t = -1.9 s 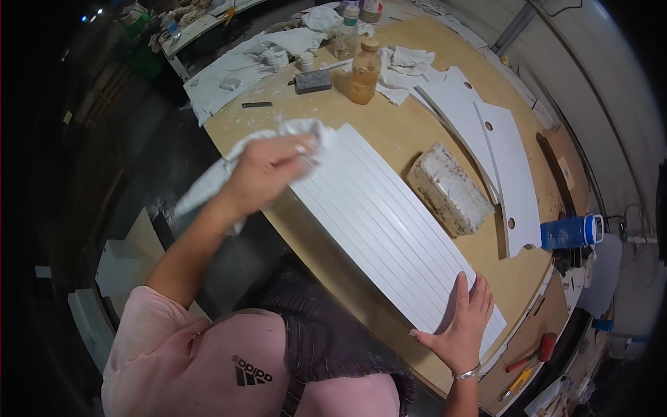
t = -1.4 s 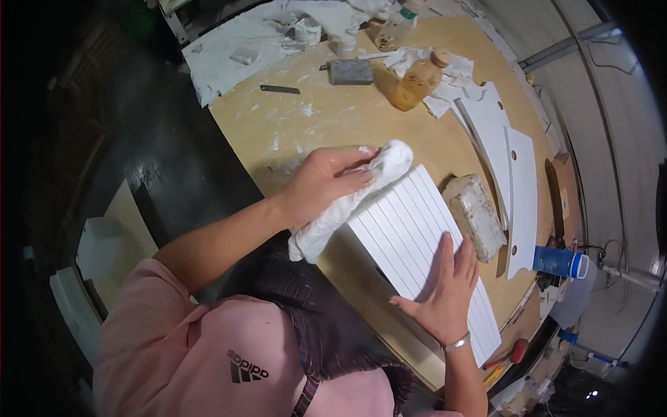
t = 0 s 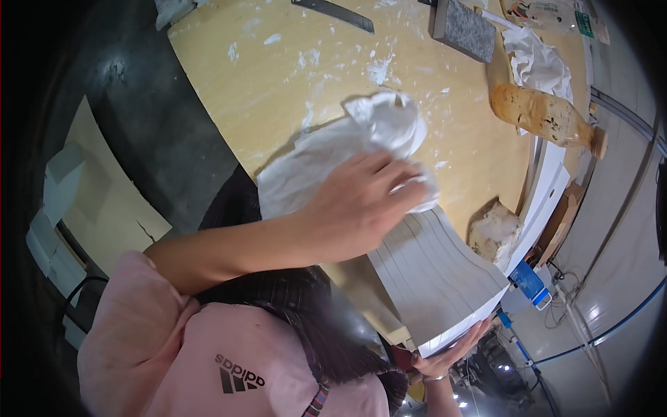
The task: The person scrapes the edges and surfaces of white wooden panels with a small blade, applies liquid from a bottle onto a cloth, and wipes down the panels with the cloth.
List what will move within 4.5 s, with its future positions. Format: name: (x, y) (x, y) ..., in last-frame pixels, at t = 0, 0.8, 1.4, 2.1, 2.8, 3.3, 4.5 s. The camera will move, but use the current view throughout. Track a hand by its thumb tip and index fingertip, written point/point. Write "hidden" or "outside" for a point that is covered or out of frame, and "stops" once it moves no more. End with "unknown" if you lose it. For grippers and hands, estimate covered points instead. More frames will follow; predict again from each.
white wiping cloth: (349, 146) (445, 156) stops
small dark metal blade: (333, 13) (359, 30) (424, 300) (449, 294) (474, 286) (438, 311) (423, 328)
left hand: (400, 214)/(419, 203) (350, 40)/(355, 35) (421, 293)/(428, 288) (440, 305)/(457, 306) (453, 290)/(468, 292) (426, 318)/(431, 318) (417, 331)/(421, 328)

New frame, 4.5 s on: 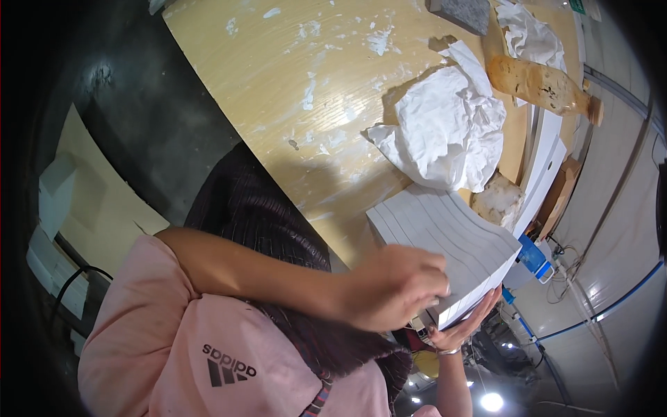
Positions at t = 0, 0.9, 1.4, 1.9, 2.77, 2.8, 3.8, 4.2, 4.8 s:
small dark metal blade: (438, 298) (439, 283) (440, 300) (437, 285) (432, 263) (436, 268) (442, 267) (437, 289) (424, 268)
left hand: (432, 302)/(437, 298) (430, 298)/(433, 292) (435, 304)/(424, 302) (424, 300)/(433, 297) (413, 262)/(429, 258) (415, 264)/(431, 261) (428, 277)/(434, 276) (422, 288)/(425, 285) (414, 278)/(420, 269)

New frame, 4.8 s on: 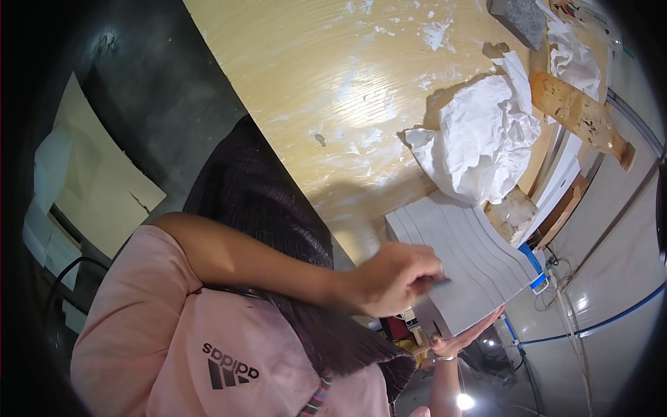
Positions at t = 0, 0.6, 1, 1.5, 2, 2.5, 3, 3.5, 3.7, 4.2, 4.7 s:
small dark metal blade: (439, 281) (434, 261) (445, 268) (454, 285) (452, 278) (450, 268) (457, 292) (437, 319) (448, 292) hidden hidden
left hand: (428, 290)/(435, 282) (427, 269)/(435, 266) (436, 276)/(443, 273) (440, 286)/(453, 280) (437, 282)/(450, 276) (434, 280)/(443, 275) (438, 287)/(448, 281) (415, 315)/(421, 313) (428, 303)/(436, 299) (431, 319)/(443, 317) (431, 327)/(442, 325)

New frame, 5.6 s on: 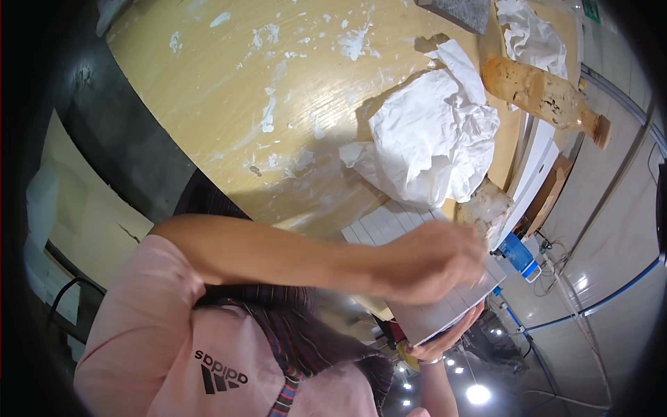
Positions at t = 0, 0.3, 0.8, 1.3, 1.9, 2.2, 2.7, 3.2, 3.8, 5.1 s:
white wiping cloth: (429, 136) (429, 136) (429, 136) (429, 136) (429, 136) (429, 136) (429, 136) (429, 136) (453, 130) (503, 310)
small dark metal blade: hidden hidden (409, 257) (393, 221) (358, 148) (240, 39) stops
stack of white wooden panels: (429, 276) (430, 269) (435, 274) (435, 273) (424, 270) (427, 280) (436, 296) (415, 282) (436, 296) (437, 299)
left hand: (461, 282)/(471, 287) (430, 313)/(445, 311) (400, 265)/(406, 261) (402, 258)/(414, 253) (335, 163)/(354, 149) (393, 171)/(415, 149) (421, 211)/(428, 195) (394, 187)/(403, 170) (413, 160)/(444, 151) (571, 254)/(557, 236)
right hand: (411, 347)/(477, 309) (411, 347)/(476, 310) (409, 346)/(476, 306) (412, 345)/(477, 303) (410, 345)/(474, 308) (408, 336)/(466, 298) (400, 321)/(467, 294) (448, 338)/(452, 320) (403, 332)/(457, 295) (403, 323)/(459, 297)

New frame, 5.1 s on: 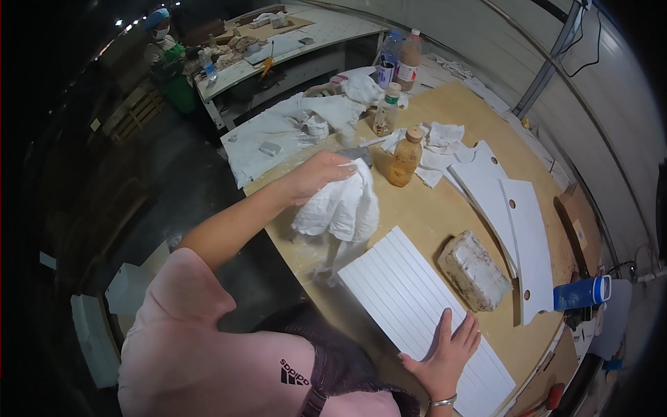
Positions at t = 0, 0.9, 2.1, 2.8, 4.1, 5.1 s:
white wiping cloth: (340, 204) (348, 216) (348, 216) (348, 216) (354, 225) (360, 268)
stack of white wooden panels: (422, 318) (409, 313) (411, 314) hidden (398, 310) (428, 312)
amber-stained plastic bottle: (405, 158) (407, 157) (330, 166) (334, 170) (402, 167) (402, 167)
left hand: (353, 172)/(362, 178) (405, 175)/(407, 147) (331, 171)/(346, 168) (340, 173)/(345, 174) (359, 208)/(369, 193) (370, 274)/(374, 269)

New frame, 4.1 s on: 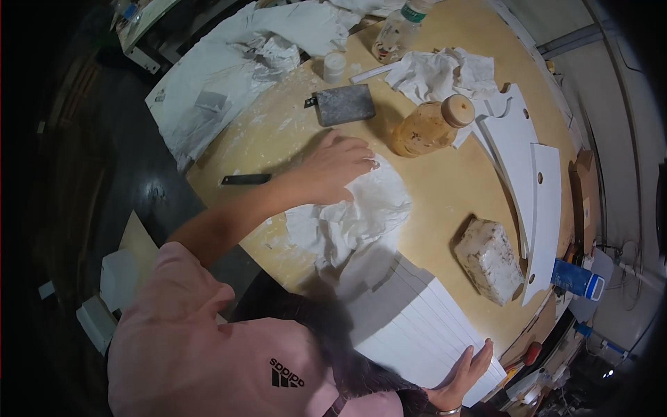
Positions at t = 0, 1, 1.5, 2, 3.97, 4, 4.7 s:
white wiping cloth: (352, 208) (359, 249) (383, 248) (379, 242) (385, 260) (386, 254) (382, 280)
stack of white wooden panels: (412, 323) (444, 323) (458, 323) (444, 311) (429, 312) (427, 313) hidden
left hand: (358, 181)/(373, 159) (382, 290)/(387, 285) (387, 294)/(387, 294) (378, 290)/(381, 287) (366, 331)/(377, 321) (369, 322)/(375, 315) (379, 332)/(389, 333)

